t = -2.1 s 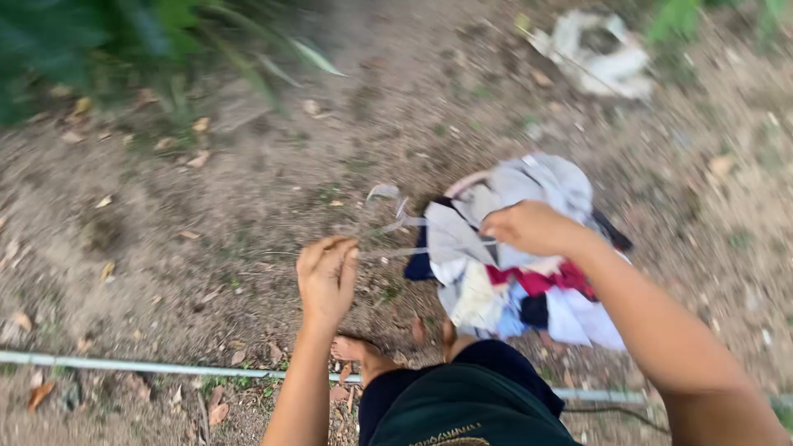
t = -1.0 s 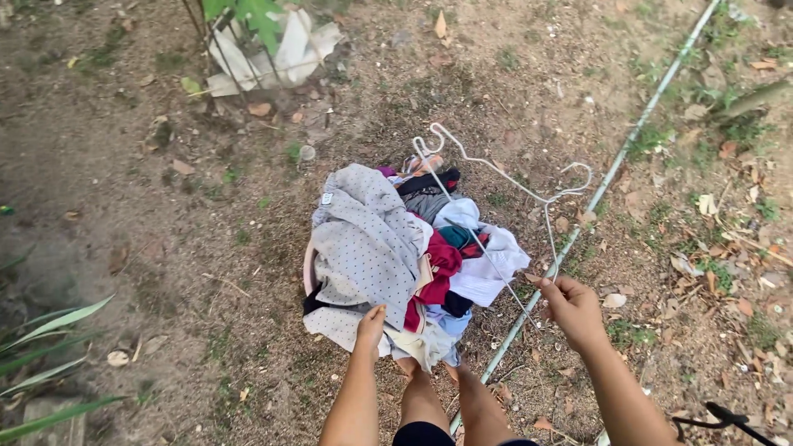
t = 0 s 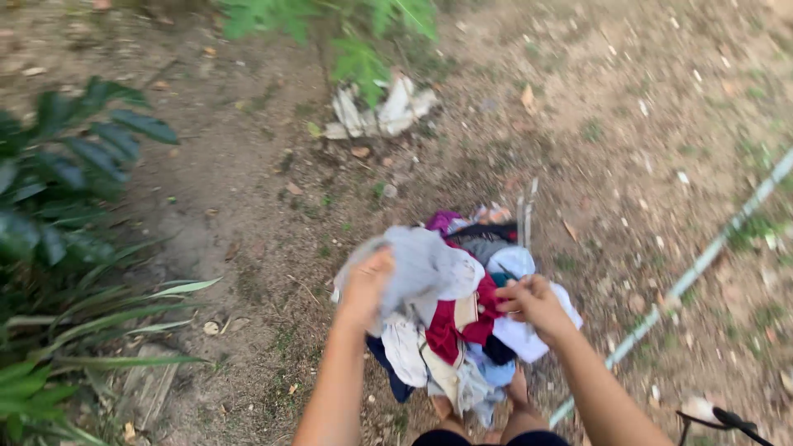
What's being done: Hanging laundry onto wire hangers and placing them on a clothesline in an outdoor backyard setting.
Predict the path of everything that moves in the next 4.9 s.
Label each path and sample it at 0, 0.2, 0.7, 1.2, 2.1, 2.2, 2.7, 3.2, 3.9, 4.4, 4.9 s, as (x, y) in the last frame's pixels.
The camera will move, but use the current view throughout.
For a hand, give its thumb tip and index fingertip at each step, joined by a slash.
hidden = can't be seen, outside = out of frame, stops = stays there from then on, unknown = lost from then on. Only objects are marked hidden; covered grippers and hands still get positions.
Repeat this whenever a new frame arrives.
white wire hanger: (525, 235) (474, 222) outside hidden (519, 38) outside outside outside (481, 173) (497, 205) (503, 194)
grey polka-dot pants: (406, 270) (389, 321) (468, 271) (528, 105) (416, 298) (438, 307) (542, 308) (536, 307) (324, 433) (356, 419) (427, 367)
left hand: (393, 264)/(396, 252) (509, 349)/(504, 312) (445, 384)/(439, 375) (431, 301)/(411, 259) (348, 304)/(349, 240) (321, 310)/(310, 263) (493, 353)/(459, 261) (388, 365)/(373, 344) (289, 395)/(285, 375) (352, 398)/(343, 372) (407, 324)/(390, 298)
right hand: (511, 283)/(514, 285) (473, 267)/(473, 265) (467, 143)/(505, 122) outside (501, 214)/(516, 195) (516, 185)/(534, 160) (566, 222)/(583, 181) (711, 147)/(749, 127) (633, 195)/(603, 180) (617, 174)/(595, 181) (640, 202)/(608, 198)

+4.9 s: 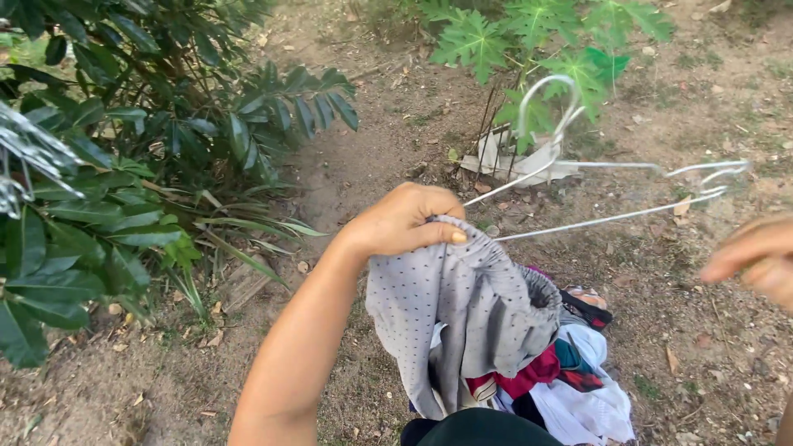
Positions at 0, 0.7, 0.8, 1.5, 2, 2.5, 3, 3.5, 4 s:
white wire hanger: (570, 186) (469, 216) (416, 232) (129, 388) (157, 253) (290, 150) (335, 67) outside outside
grey polka-dot pants: (458, 310) (433, 324) (416, 339) (239, 390) (238, 340) (326, 223) (361, 158) (406, 46) outside
left hand: (463, 243)/(459, 228) (372, 290)/(364, 281) (331, 315)/(324, 307) outside (93, 331)/(86, 344) (225, 175)/(211, 189) (283, 70)/(272, 82) outside outside
right hand: (716, 283)/(686, 270) (562, 301)/(558, 271) (554, 290)/(552, 264) (254, 301)/(256, 281) (268, 216)/(278, 195) (379, 148)/(375, 133) (417, 116)/(409, 97) outside outside

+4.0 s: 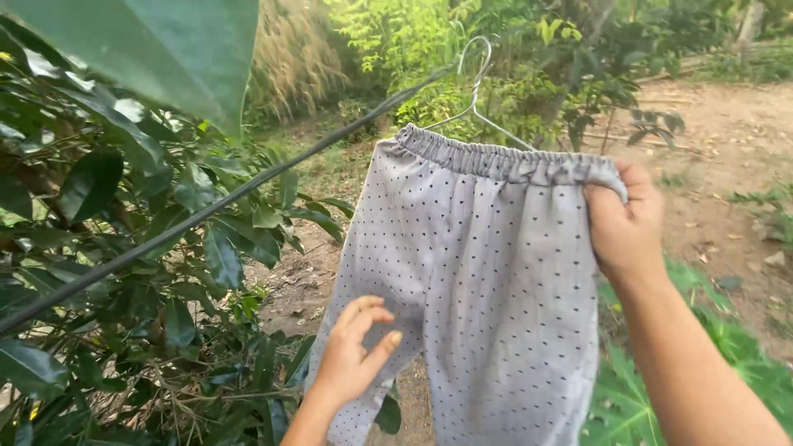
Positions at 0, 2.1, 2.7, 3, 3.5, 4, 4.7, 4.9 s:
grey polka-dot pants: (477, 285) outside stops
left hand: (396, 335)/(387, 320) outside outside outside outside outside unknown
right hand: (591, 184)/(587, 172) outside outside outside outside outside unknown

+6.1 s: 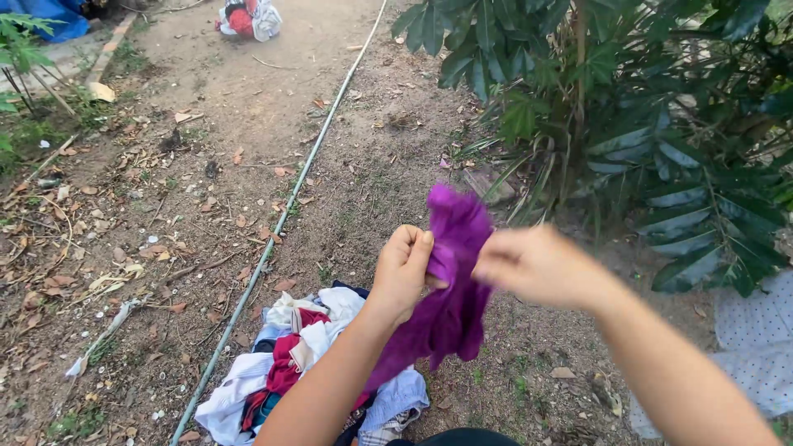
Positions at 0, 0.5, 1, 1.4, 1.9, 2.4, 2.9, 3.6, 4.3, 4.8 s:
purple garment with lilac lining: (444, 285) (387, 339) (453, 282) (479, 286) (429, 300) (545, 354) (445, 271) (486, 292) (474, 320) (487, 313)
left hand: (429, 236)/(432, 247) (431, 242)/(433, 253) (446, 293)/(437, 278) (401, 250)/(395, 246) (533, 320)/(539, 305) (520, 319)/(540, 299) (324, 242)/(315, 238) (492, 281)/(490, 264) (486, 302)/(482, 282) (480, 253)/(508, 270)
right hand: (480, 266)/(485, 258) (434, 271)/(434, 255) (481, 228)/(457, 233) (573, 199)/(566, 209) (448, 283)/(446, 270) (454, 282)/(446, 274) (561, 233)/(535, 229) (481, 263)/(499, 265) (474, 260)/(479, 249) (491, 297)/(479, 290)

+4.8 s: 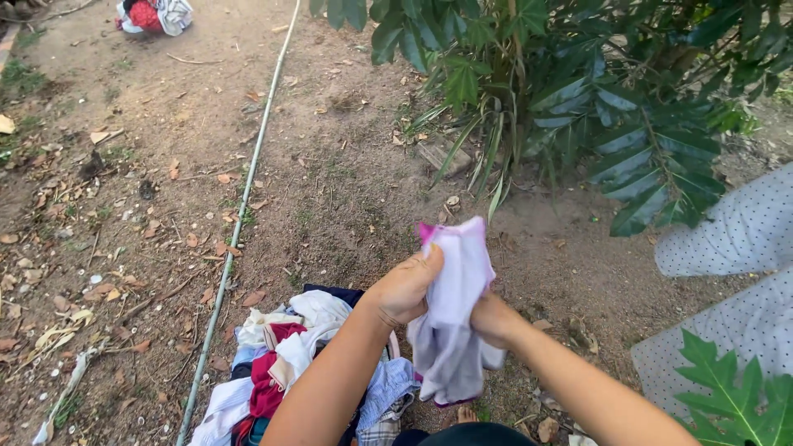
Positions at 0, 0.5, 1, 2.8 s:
purple garment with lilac lining: (452, 310) (487, 261) (483, 309) hidden
left hand: (435, 249)/(467, 260) (427, 323)/(432, 289) (429, 299)/(447, 294) unknown
right hand: (457, 285)/(444, 279) (557, 214)/(548, 186) (532, 235)/(545, 211) (445, 100)/(444, 106)

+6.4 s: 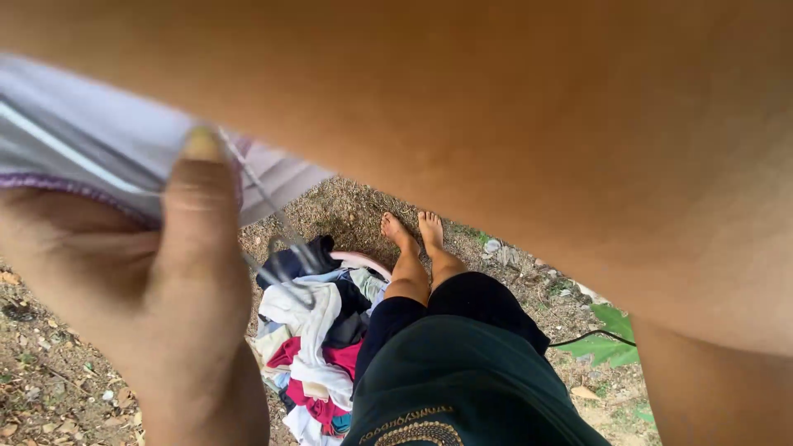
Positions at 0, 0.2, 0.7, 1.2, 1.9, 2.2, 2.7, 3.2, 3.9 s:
purple garment with lilac lining: (130, 155) (203, 184) (269, 156) (326, 131) (328, 246) (228, 367) (193, 343) (339, 244) (477, 343)
silver wire hanger: (198, 192) (228, 251) (249, 178) (270, 105) outside outside (134, 192) (373, 175) outside
left hand: (206, 182)/(131, 164) (213, 169)/(157, 164) unknown

